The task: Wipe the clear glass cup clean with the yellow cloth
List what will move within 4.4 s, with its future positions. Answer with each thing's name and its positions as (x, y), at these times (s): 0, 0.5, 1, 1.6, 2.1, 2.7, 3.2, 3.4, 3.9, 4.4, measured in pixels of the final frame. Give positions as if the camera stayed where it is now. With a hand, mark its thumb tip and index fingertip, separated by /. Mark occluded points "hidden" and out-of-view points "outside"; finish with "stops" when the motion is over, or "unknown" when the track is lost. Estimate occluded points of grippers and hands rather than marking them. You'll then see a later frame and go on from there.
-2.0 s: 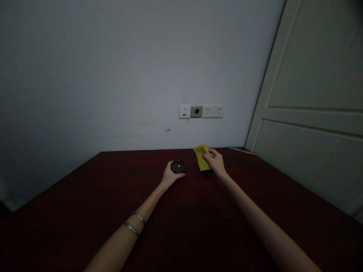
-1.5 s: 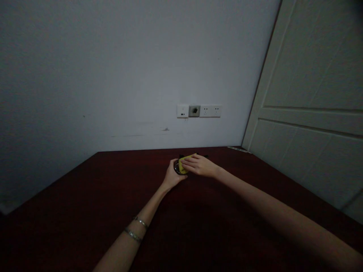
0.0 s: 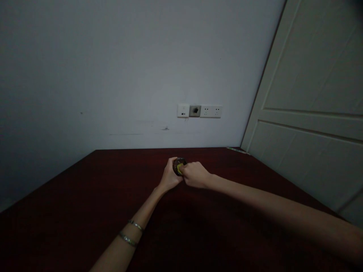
yellow cloth with black trim: (182, 169) (186, 172) (197, 157) (184, 159) (185, 163) (185, 165) (179, 172) (180, 168) (192, 162) (182, 166)
left hand: (183, 176)/(178, 159) (187, 176)/(181, 160) (186, 173)/(178, 158) (173, 151)/(182, 156) (180, 157)/(183, 165) (176, 154)/(180, 155) (174, 155)/(178, 157) (174, 154)/(179, 157) (174, 153)/(180, 158) (184, 163)/(188, 175)
right hand: (186, 176)/(183, 175) (180, 166)/(182, 171) (199, 156)/(192, 153) (190, 167)/(180, 162) (186, 176)/(178, 173) (180, 172)/(175, 165) (178, 170)/(172, 169) (180, 167)/(175, 164) (196, 165)/(189, 150) (186, 180)/(177, 176)

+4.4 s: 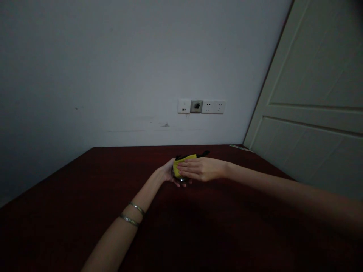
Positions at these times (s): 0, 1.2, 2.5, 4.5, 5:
clear glass cup: (181, 170) (181, 160) (179, 173) (178, 154) (177, 160)
yellow cloth with black trim: (185, 164) (184, 166) (183, 166) (180, 162) (187, 155)
left hand: (186, 160)/(191, 173) (178, 150)/(180, 154) (182, 154)/(190, 174) (172, 144)/(178, 149) (180, 150)/(187, 158)
right hand: (189, 179)/(179, 175) (184, 167)/(181, 169) (189, 180)/(179, 177) (181, 162)/(178, 162) (198, 167)/(184, 163)

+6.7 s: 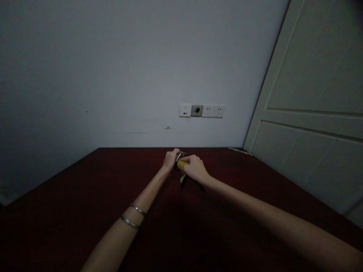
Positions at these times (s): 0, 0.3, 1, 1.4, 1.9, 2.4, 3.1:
clear glass cup: (181, 160) (182, 158) (177, 172) (178, 175) (180, 171) (180, 163) (177, 176)
left hand: (179, 150)/(181, 156) (177, 148)/(181, 154) (184, 163)/(187, 176) (182, 166)/(183, 178) (183, 159)/(183, 166) (178, 152)/(180, 159) (185, 165)/(186, 178)

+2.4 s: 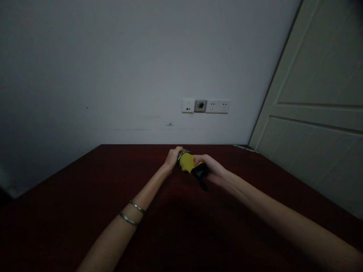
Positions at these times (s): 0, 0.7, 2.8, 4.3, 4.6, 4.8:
clear glass cup: (184, 159) (181, 173) (186, 165) (182, 152) (180, 149) (180, 149)
yellow cloth with black trim: (191, 164) (188, 166) (194, 156) (206, 141) (208, 135) (205, 136)
left hand: (182, 147)/(184, 154) (189, 161)/(190, 175) (189, 155)/(195, 167) (178, 145)/(188, 147) (176, 143)/(187, 145) (176, 142)/(187, 146)
right hand: (195, 163)/(184, 164) (186, 182)/(180, 177) (194, 170)/(191, 171) (210, 142)/(200, 139) (206, 130)/(203, 130) (203, 136)/(202, 127)

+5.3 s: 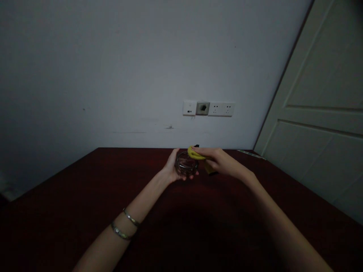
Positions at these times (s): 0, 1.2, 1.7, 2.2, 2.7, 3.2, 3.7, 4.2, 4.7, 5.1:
clear glass cup: (186, 163) (183, 158) (186, 159) (183, 156) (179, 153) (181, 154) (181, 152) (187, 149) (183, 150) (182, 148)
yellow cloth with black trim: (200, 156) (196, 156) (196, 154) (196, 156) (192, 154) (193, 153) (194, 151) (204, 144) (193, 148) (191, 149)
left hand: (182, 150)/(196, 164) (179, 148)/(192, 155) (181, 146)/(194, 156) unknown
right hand: (203, 160)/(187, 150) (192, 158)/(187, 147) (193, 155)/(189, 144) (193, 155)/(189, 144) (190, 155)/(185, 143) (192, 152)/(188, 141) (193, 154)/(189, 141) (203, 146)/(199, 134) (193, 156)/(187, 145) (191, 159)/(184, 147)

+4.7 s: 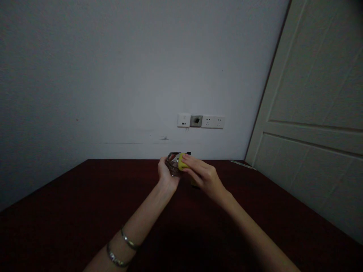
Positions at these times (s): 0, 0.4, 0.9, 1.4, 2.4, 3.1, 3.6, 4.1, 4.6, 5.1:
clear glass cup: (176, 164) (175, 162) (175, 163) (174, 165) (186, 172) (182, 170) (180, 166) (183, 167) (188, 173) (187, 173)
yellow cloth with black trim: (186, 163) (183, 165) (183, 165) (180, 167) (188, 164) (187, 166) (182, 171) (190, 163) (189, 160) (182, 173)
left hand: (171, 158)/(174, 155) (171, 157)/(174, 154) (171, 158)/(173, 155) (170, 158)/(172, 155) (187, 159)/(192, 159) (184, 158)/(189, 158) (179, 158)/(183, 156) (179, 158)/(184, 158) (181, 158)/(191, 161) unknown
right hand: (186, 171)/(179, 160) (184, 175)/(176, 163) (185, 176)/(178, 164) (183, 177)/(176, 165) (185, 174)/(179, 160) (188, 177)/(179, 167) (185, 181)/(175, 172) (190, 168)/(182, 159) (188, 165)/(181, 157) (180, 186)/(167, 183)

